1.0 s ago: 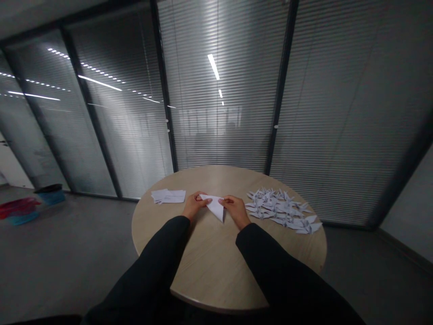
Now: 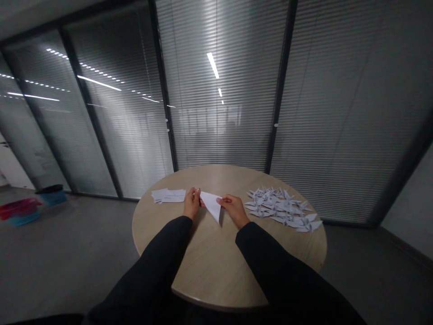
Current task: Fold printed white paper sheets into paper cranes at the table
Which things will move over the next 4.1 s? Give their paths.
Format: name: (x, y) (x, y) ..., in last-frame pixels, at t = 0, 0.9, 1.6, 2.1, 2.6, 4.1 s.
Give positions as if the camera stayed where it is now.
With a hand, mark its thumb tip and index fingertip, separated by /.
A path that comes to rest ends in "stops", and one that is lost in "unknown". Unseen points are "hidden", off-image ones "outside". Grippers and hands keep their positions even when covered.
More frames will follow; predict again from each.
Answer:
left hand: (201, 189)/(199, 196) (215, 200)/(215, 202) (218, 204)/(217, 207) (220, 207)/(219, 213) (223, 213)/(223, 217) (211, 197)/(212, 201)
right hand: (216, 200)/(219, 202) (219, 198)/(220, 200) stops

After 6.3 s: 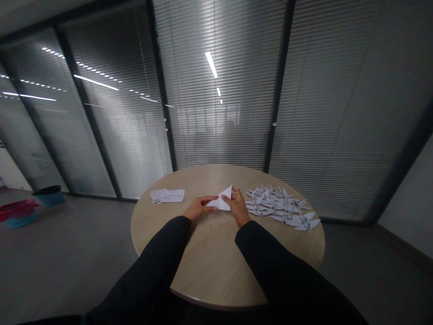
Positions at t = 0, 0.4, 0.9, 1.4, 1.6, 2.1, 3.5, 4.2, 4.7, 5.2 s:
white printed origami paper sheet: (221, 200) (219, 205) (221, 209) (226, 204) (229, 203) (228, 201) (221, 209) (220, 209) (219, 209) (215, 203)
left hand: (217, 210)/(218, 197) (215, 202)/(214, 204) (217, 204)/(216, 206) (216, 205)/(215, 207) (216, 204)/(215, 206) (216, 203)/(218, 213) (216, 203)/(224, 215) (221, 213)/(220, 213) (220, 211)/(218, 212) (215, 203)/(213, 202)
right hand: (224, 193)/(229, 186) (218, 199)/(222, 190) (222, 195)/(226, 190) (233, 189)/(238, 187) (236, 188)/(241, 187) (235, 187)/(239, 185) (215, 200)/(217, 198) (216, 201)/(217, 194) (218, 199)/(217, 194) (219, 198)/(221, 196)

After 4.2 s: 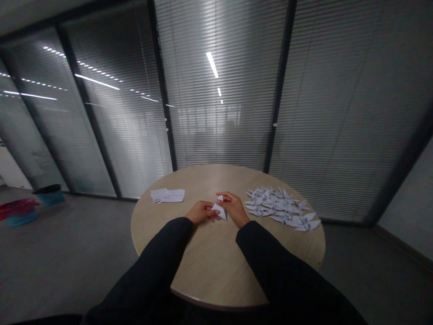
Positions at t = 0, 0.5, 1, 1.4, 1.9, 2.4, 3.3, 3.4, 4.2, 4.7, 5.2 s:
white printed origami paper sheet: (220, 209) (219, 209) (215, 203) (212, 202) (212, 202) (210, 202) (210, 199) (210, 199) (214, 195) (218, 200) (219, 203)
left hand: (221, 213)/(221, 213) (221, 211)/(218, 212) (215, 203)/(213, 202) (213, 200)/(210, 197) (211, 197)/(212, 197) (207, 194)/(207, 197) (212, 201)/(211, 196) (211, 201)/(211, 197) (211, 198)/(210, 196) (213, 199)/(212, 198) (213, 199)/(212, 200)
right hand: (217, 201)/(217, 194) (218, 199)/(218, 194) (220, 198)/(222, 196) (218, 200)/(219, 200) (218, 202)/(217, 202) (215, 207)/(214, 202) (216, 204)/(215, 205) (216, 204)/(215, 204) (220, 197)/(221, 197) stops

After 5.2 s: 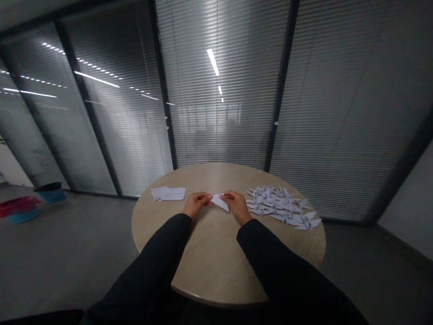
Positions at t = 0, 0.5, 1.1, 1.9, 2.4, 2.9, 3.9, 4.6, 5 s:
white printed origami paper sheet: (220, 201) (220, 203) (216, 204) (212, 207) (210, 210) (210, 206) (215, 206) (216, 202) (217, 198)
left hand: (213, 197)/(213, 199) (214, 198)/(213, 200) (214, 199)/(212, 203) (213, 197)/(212, 210) (214, 200)/(210, 206) (212, 196)/(208, 204) (221, 217)/(221, 209) (218, 208)/(214, 207) (216, 204)/(213, 204)
right hand: (219, 196)/(220, 196) (221, 196)/(221, 199) (216, 200)/(218, 205) (214, 205)/(217, 213) (214, 207)/(218, 212) (215, 206)/(221, 214) (216, 202)/(219, 206) (220, 197)/(223, 201) (216, 205)/(217, 205)

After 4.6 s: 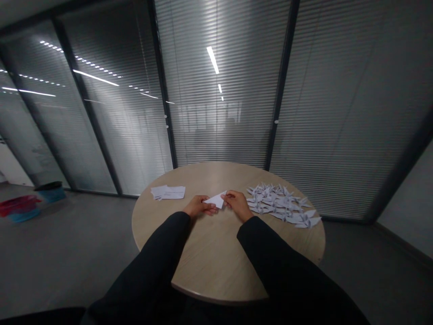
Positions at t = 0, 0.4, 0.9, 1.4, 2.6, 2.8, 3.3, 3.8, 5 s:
white printed origami paper sheet: (216, 200) (217, 196) (217, 196) (216, 195) (217, 200) (215, 194) (213, 192) (212, 192) (221, 198)
left hand: (218, 207)/(214, 205) (216, 203)/(213, 203) (213, 200)/(211, 203) (210, 196)/(210, 200) (210, 197)/(211, 195) (209, 195)/(208, 196) (211, 196)/(211, 200) (213, 197)/(211, 201) (211, 196)/(212, 192)
right hand: (220, 196)/(223, 200) (217, 204)/(218, 204) (216, 201)/(219, 203) (217, 199)/(219, 203) (221, 196)/(227, 192) (222, 194)/(225, 192) (216, 206)/(216, 203) (214, 205)/(215, 199) (229, 192)/(231, 188)

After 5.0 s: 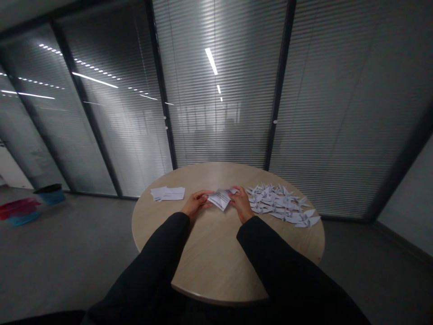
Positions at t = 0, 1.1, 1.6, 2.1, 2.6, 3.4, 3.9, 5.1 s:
white printed origami paper sheet: (221, 199) (215, 200) (214, 202) (215, 198) (217, 197) (212, 198) (199, 187) (217, 199)
left hand: (210, 197)/(212, 193) (211, 197)/(211, 194) (213, 199)/(214, 198) (205, 193)/(206, 193) (202, 191)/(203, 185) (207, 193)/(208, 193) (191, 185)/(193, 186) (212, 199)/(213, 195)
right hand: (228, 192)/(231, 188) (219, 197)/(219, 196) (217, 198)/(216, 199) (224, 193)/(222, 194) (226, 193)/(224, 194) (221, 196)/(219, 197) (230, 193)/(228, 193) unknown

